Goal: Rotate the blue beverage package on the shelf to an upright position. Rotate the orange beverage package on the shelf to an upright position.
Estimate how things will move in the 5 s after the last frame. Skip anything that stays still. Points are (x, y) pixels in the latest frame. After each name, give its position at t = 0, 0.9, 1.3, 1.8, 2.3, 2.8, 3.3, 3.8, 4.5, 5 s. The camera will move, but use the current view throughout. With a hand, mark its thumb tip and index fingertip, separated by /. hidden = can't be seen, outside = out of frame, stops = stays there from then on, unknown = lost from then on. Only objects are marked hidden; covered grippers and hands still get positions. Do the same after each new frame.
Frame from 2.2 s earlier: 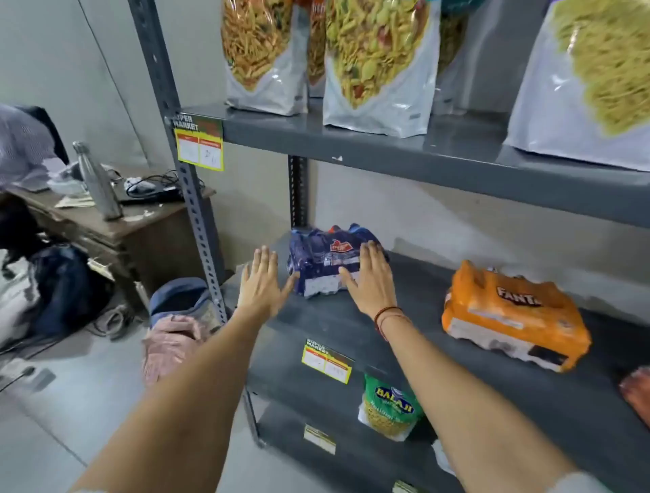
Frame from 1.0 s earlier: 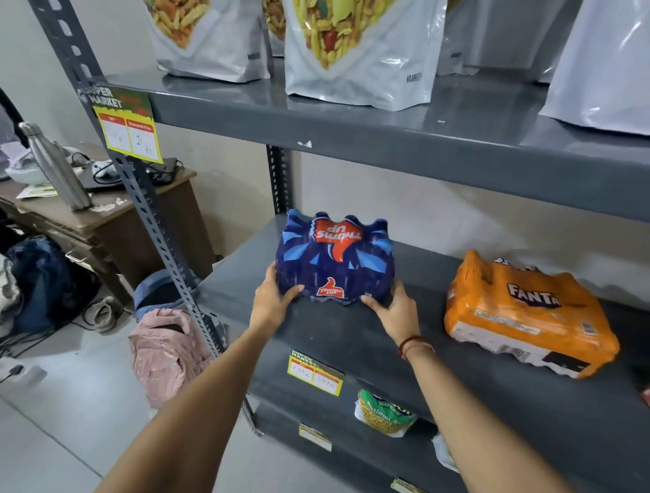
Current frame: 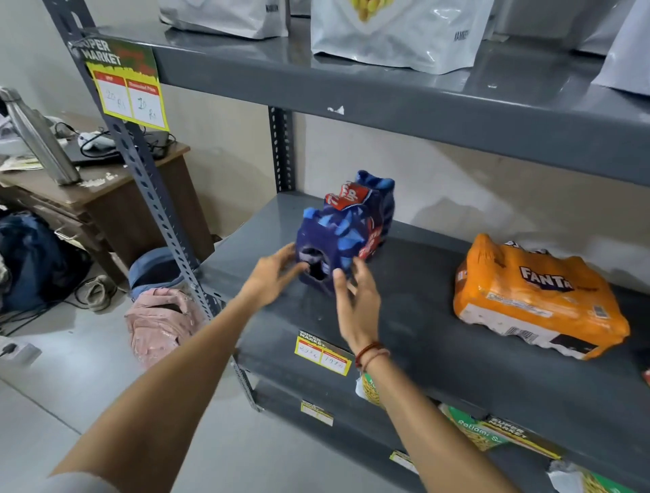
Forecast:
blue Thums Up bottle pack: (345, 230) (339, 229) (320, 245) (300, 257) (292, 259) stops
orange Fanta bottle pack: (538, 297) (538, 297) (538, 297) (538, 297) (538, 297) (527, 293) (545, 301) (545, 317) (559, 325) (546, 325)
left hand: (304, 264)/(302, 247) (301, 239)/(292, 226) (278, 257)/(269, 237) (254, 274)/(251, 251) (266, 287)/(262, 281) (503, 273)/(469, 267) (504, 323)/(475, 282) (485, 335)/(458, 295) (582, 434)/(525, 313) (447, 333)/(425, 278)
right hand: (335, 270)/(345, 258) (361, 257)/(384, 255) (339, 281)/(365, 280) (319, 300)/(347, 297) (355, 301)/(382, 286) (580, 288)/(607, 300) (608, 340)/(640, 331) (606, 363)/outside (648, 344)/(630, 345) (508, 360)/(531, 346)

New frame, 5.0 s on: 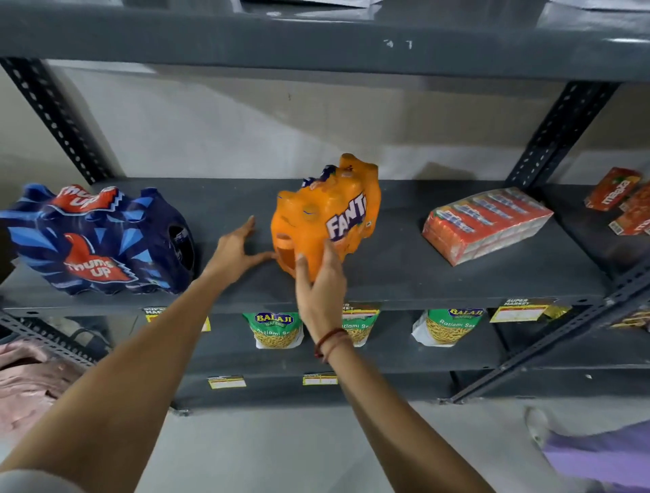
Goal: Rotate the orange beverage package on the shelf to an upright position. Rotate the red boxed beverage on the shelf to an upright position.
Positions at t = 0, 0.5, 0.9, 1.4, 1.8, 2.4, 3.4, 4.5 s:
orange Fanta bottle pack: (326, 217) (316, 218) (317, 229) (321, 242) stops
red Maaza juice carton pack: (486, 225) (486, 225) (486, 225) (486, 225) (486, 225) (455, 225) (484, 240) (482, 227)
left hand: (277, 256)/(250, 217) (284, 236)/(264, 222) (279, 251)/(261, 236) (287, 271)/(263, 248) (331, 312)/(309, 286) (469, 221)/(442, 223) (464, 243)/(441, 221) (451, 266)/(449, 244)
right hand: (300, 252)/(323, 237) (343, 221)/(368, 211) (352, 244)/(369, 231) (357, 261)/(377, 246) (391, 246)/(404, 234) (522, 197)/(545, 196) (548, 257)/(574, 253) (501, 264)/(483, 271)

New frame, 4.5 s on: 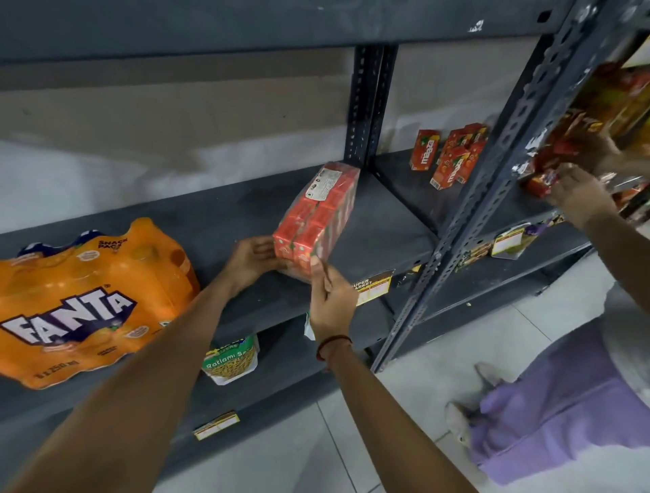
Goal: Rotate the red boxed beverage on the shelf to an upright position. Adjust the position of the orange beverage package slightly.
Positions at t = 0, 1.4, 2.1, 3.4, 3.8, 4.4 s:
orange Fanta bottle pack: (89, 305) (89, 305) (89, 305) (90, 303) (122, 294) (142, 285)
red Maaza juice carton pack: (318, 217) (326, 242) (350, 241) (385, 222) stops
left hand: (287, 271)/(284, 246) (285, 271)/(271, 261) (311, 278)/(291, 258) (52, 361)/outside (82, 352)/(38, 338) (106, 341)/(59, 330)
right hand: (316, 261)/(303, 274) (383, 224)/(391, 220) (400, 221)/(411, 219) (131, 313)/(178, 267) (163, 303)/(205, 259) (195, 290)/(225, 253)

